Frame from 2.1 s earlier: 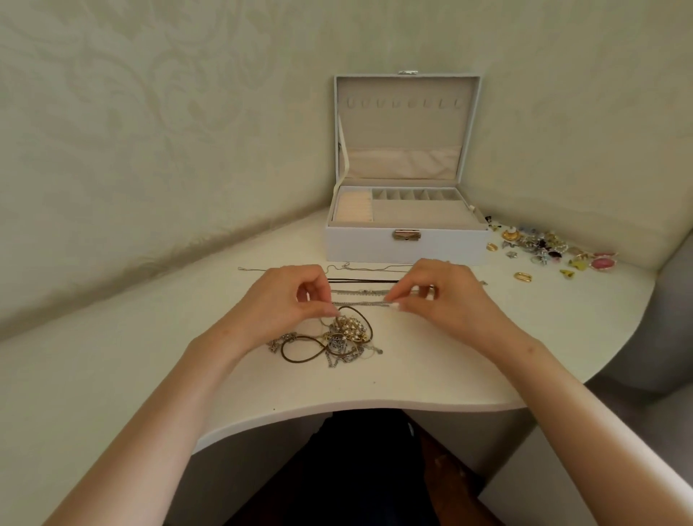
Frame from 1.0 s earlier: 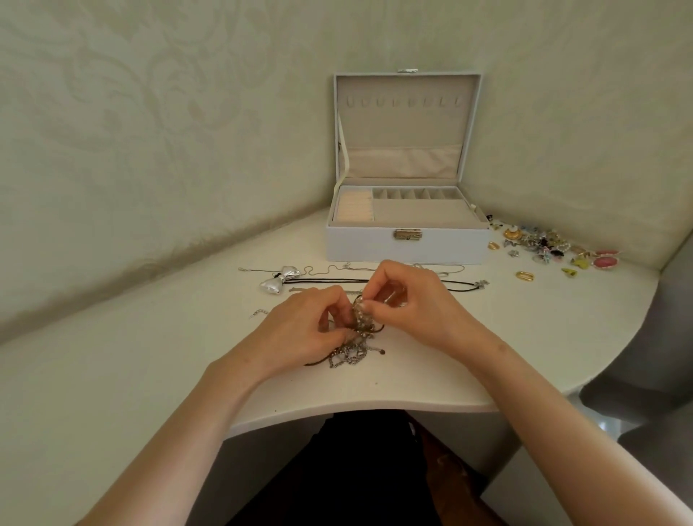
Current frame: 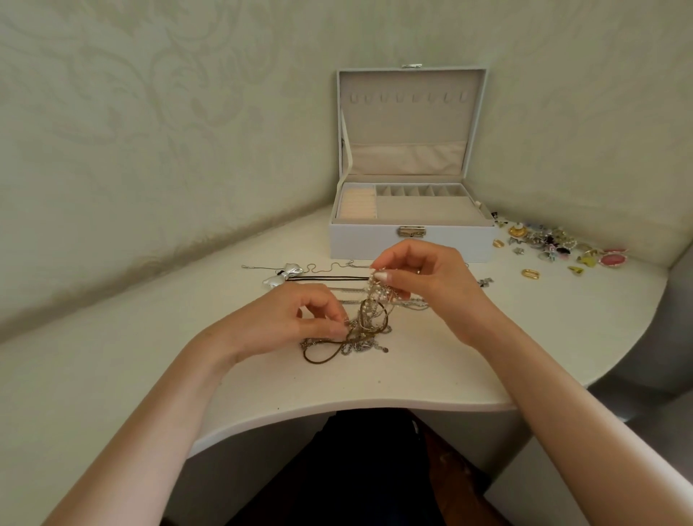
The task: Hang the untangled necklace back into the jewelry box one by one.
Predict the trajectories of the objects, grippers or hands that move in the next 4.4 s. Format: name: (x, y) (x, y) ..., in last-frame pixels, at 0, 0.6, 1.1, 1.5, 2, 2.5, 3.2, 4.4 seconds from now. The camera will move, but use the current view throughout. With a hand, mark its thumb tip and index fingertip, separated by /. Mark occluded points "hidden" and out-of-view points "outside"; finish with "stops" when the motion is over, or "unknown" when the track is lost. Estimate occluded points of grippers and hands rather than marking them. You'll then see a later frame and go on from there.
brown cord necklace with gold pendant: (332, 345) (329, 343) (327, 345) (331, 344) (329, 337) (341, 346) (342, 351) (343, 355)
left hand: (352, 330)/(348, 333) (356, 306)/(361, 293) (355, 307)/(353, 293) (348, 302)/(348, 293) (348, 308)/(342, 303) (370, 304)/(349, 278) (369, 301)/(358, 293) (352, 317)/(342, 313)
right hand: (375, 277)/(374, 269) (379, 283)/(378, 266) (358, 307)/(359, 292) (366, 297)/(364, 286) (364, 298)/(373, 288) (358, 293)/(358, 284) (364, 300)/(365, 280) (370, 298)/(371, 278)

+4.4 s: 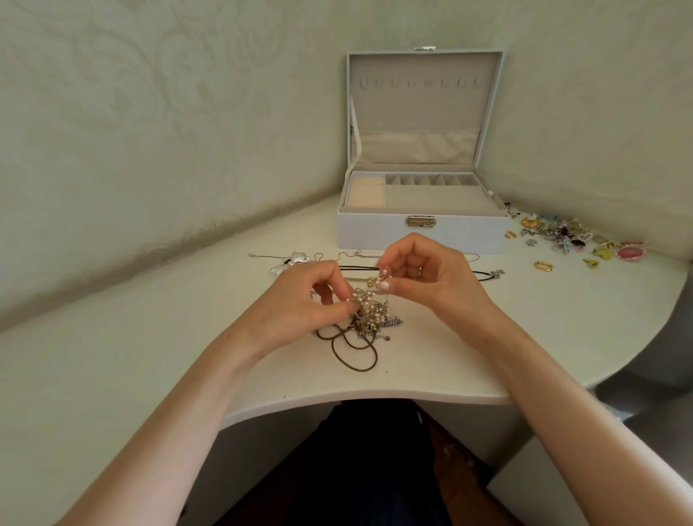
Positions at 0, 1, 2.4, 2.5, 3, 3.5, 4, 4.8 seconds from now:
brown cord necklace with gold pendant: (350, 345) (351, 345) (349, 338) (350, 337) (349, 338) (338, 348) (335, 337) (319, 330)
left hand: (359, 307)/(349, 303) (373, 307)/(379, 292) (352, 295)/(364, 279) (348, 295)/(362, 276) (371, 285)/(366, 267) (367, 314)/(369, 304) (356, 292)/(355, 294) (350, 286)/(341, 292)
right hand: (378, 287)/(380, 267) (381, 285)/(383, 268) (391, 248)/(407, 292) (387, 255)/(398, 291) (365, 307)/(374, 303) (379, 275)/(386, 276) (369, 283)/(376, 277) (405, 280)/(403, 271)

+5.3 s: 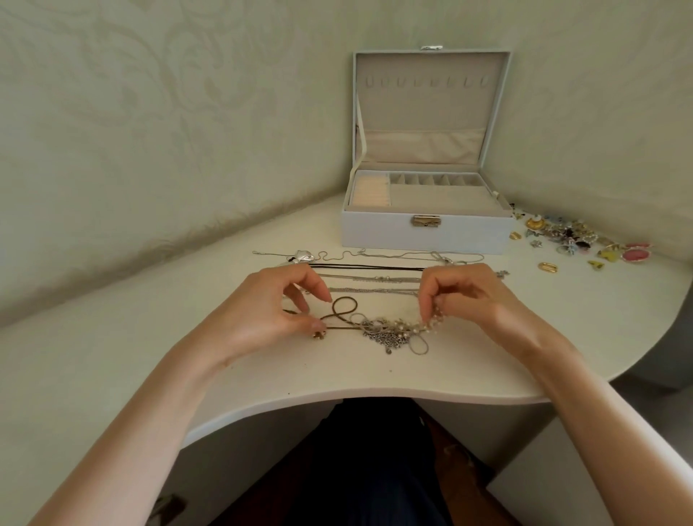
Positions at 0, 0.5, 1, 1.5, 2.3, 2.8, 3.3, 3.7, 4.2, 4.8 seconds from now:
silver cross pendant necklace: hidden hidden hidden hidden hidden (287, 326) (296, 324) (305, 313) (330, 309) (336, 304)
left hand: (327, 328)/(330, 302) (342, 336)/(337, 331) (329, 324)/(326, 322) (335, 309)/(335, 313) (322, 284)/(320, 291) (308, 286)/(323, 292) (313, 296)/(332, 284) (315, 314)/(331, 285) (334, 316)/(339, 278) (343, 282)/(329, 283)
right hand: (434, 307)/(422, 319) (367, 336)/(368, 331) (372, 334)/(372, 326) (383, 303)/(371, 308) (397, 314)/(394, 308) (396, 301)/(402, 306) (383, 293)/(391, 297) (380, 273)/(370, 263) (343, 282)/(332, 293) (347, 304)/(353, 298)

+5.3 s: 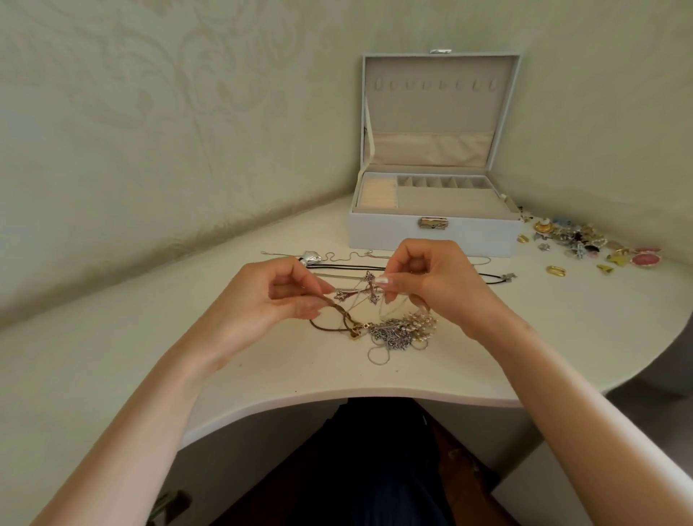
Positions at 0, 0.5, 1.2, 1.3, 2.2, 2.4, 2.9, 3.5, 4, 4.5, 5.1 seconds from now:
brown cord necklace with gold pendant: (336, 319) (340, 328) (341, 335) (341, 335) (341, 335) (340, 331) (346, 341) (328, 324) (336, 326) (342, 326) (336, 326)
silver cross pendant necklace: (367, 287) (367, 271) (359, 279) (358, 277) (362, 261) (371, 250) (378, 253) (381, 246) (380, 236) (378, 237) (379, 230)
left hand: (324, 307)/(319, 297) (361, 298)/(351, 282) (345, 269)/(349, 281) (344, 269)/(348, 279) (359, 265)/(356, 269) (360, 307)/(355, 299) (357, 327)/(350, 322) (338, 289)/(343, 278) (351, 309)/(366, 297) (373, 310)/(377, 305) (354, 314)/(358, 310)
right hand: (375, 281)/(390, 283) (378, 269)/(390, 273) (363, 301)/(361, 287) (365, 295)/(369, 288) (359, 269)/(361, 272) (371, 258)/(371, 262) (378, 260)/(378, 265) (381, 253)/(384, 251) (380, 243)/(381, 240) (379, 244)/(380, 242) (384, 233)/(379, 233)

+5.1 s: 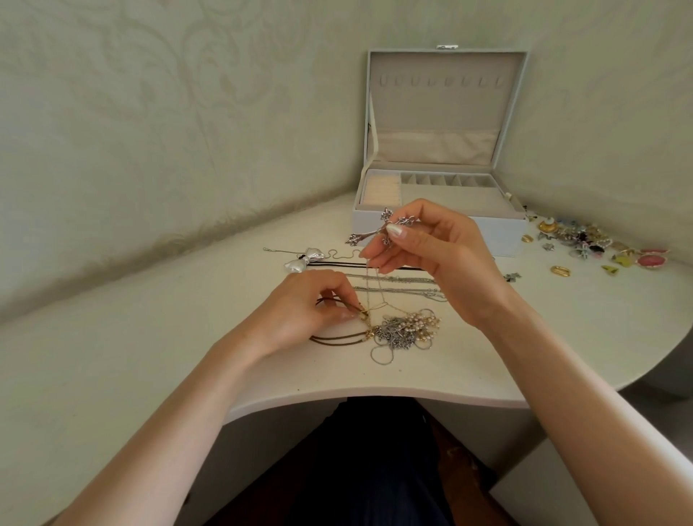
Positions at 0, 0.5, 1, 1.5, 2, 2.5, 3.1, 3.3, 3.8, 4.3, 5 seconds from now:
tangled bunch of pearl and chain necklaces: (406, 330) (406, 330) (406, 330) (406, 330) (406, 330) (392, 329) (390, 332) (391, 335) (398, 335) (397, 336) (400, 321)
brown cord necklace with gold pendant: (340, 324) (334, 324) (328, 316) (325, 329) (342, 316) stops
silver cross pendant necklace: (384, 228) (393, 226) (388, 222) (387, 226) (360, 259) (306, 275) (300, 337) (301, 361) (271, 347) (301, 341) (301, 341)
left hand: (357, 312)/(362, 309) (360, 295)/(358, 298) (350, 276)/(348, 282) (349, 289)/(348, 291) (341, 312)/(332, 304) (305, 273)/(310, 287) (308, 338)/(295, 352) (309, 353)/(291, 363) (282, 363)/(264, 345) (313, 313)/(292, 303) (369, 295)/(361, 293)
right hand: (389, 231)/(384, 231) (397, 228)/(394, 231) (396, 223)/(391, 226) (393, 223)/(388, 228) (365, 260)/(363, 255) (385, 315)/(382, 304) (394, 333)/(394, 315) (398, 332)/(395, 315) (408, 330)/(394, 318) (368, 321)/(385, 311) (388, 299)/(396, 290)

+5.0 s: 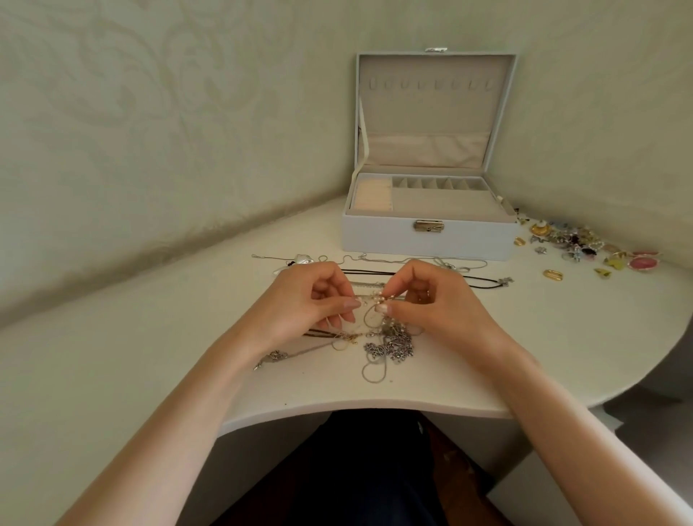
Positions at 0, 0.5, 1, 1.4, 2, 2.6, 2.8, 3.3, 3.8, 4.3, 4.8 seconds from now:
left hand: (359, 303)/(351, 301) (367, 298)/(361, 300) (359, 286)/(353, 293) (359, 283)/(357, 293) (349, 276)/(350, 286) (346, 274)/(348, 282) (361, 289)/(361, 290) (369, 305)/(373, 297) (372, 301)/(369, 295) (376, 301)/(368, 303) (375, 293)/(370, 294)
right hand: (378, 307)/(386, 298) (377, 318)/(385, 293) (381, 316)/(384, 291) (388, 304)/(391, 286) (373, 317)/(384, 306) (384, 310)/(388, 308) (383, 303)/(385, 299) (384, 312)/(375, 286) (384, 295)/(378, 283) (380, 294)/(385, 285) (385, 296)/(389, 282)

